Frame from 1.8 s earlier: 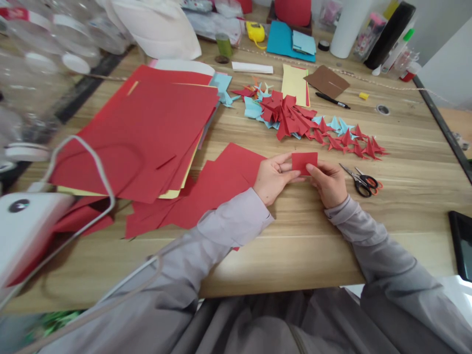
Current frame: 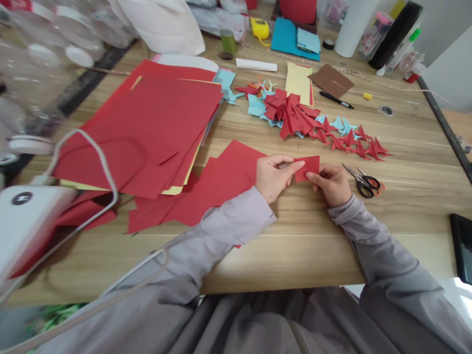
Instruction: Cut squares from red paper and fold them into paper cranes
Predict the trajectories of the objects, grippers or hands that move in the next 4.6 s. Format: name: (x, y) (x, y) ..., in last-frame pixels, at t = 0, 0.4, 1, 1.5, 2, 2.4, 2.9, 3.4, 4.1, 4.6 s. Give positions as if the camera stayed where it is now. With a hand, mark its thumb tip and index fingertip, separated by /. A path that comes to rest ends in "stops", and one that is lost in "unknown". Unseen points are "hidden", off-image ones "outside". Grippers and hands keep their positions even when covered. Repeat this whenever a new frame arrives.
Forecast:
small folded red paper square: (307, 168) (305, 170) (310, 166) (303, 165) (306, 160) (303, 161) (302, 163) (311, 158) stops
left hand: (308, 161)/(296, 165) (300, 154)/(291, 173) (310, 176)/(307, 173) (302, 156)/(300, 161) (314, 176)/(311, 156) (310, 176)/(303, 157) (310, 175)/(305, 159) (307, 168)/(306, 161) (306, 164)/(298, 160) (302, 162)/(301, 155)
right hand: (305, 174)/(310, 179) (302, 177)/(308, 180) (321, 159)/(313, 171) (315, 164)/(308, 179) (321, 160)/(317, 167) (322, 160)/(314, 170) (312, 170)/(314, 157) (314, 166)/(316, 161) (309, 170)/(310, 167) (306, 172)/(307, 169)

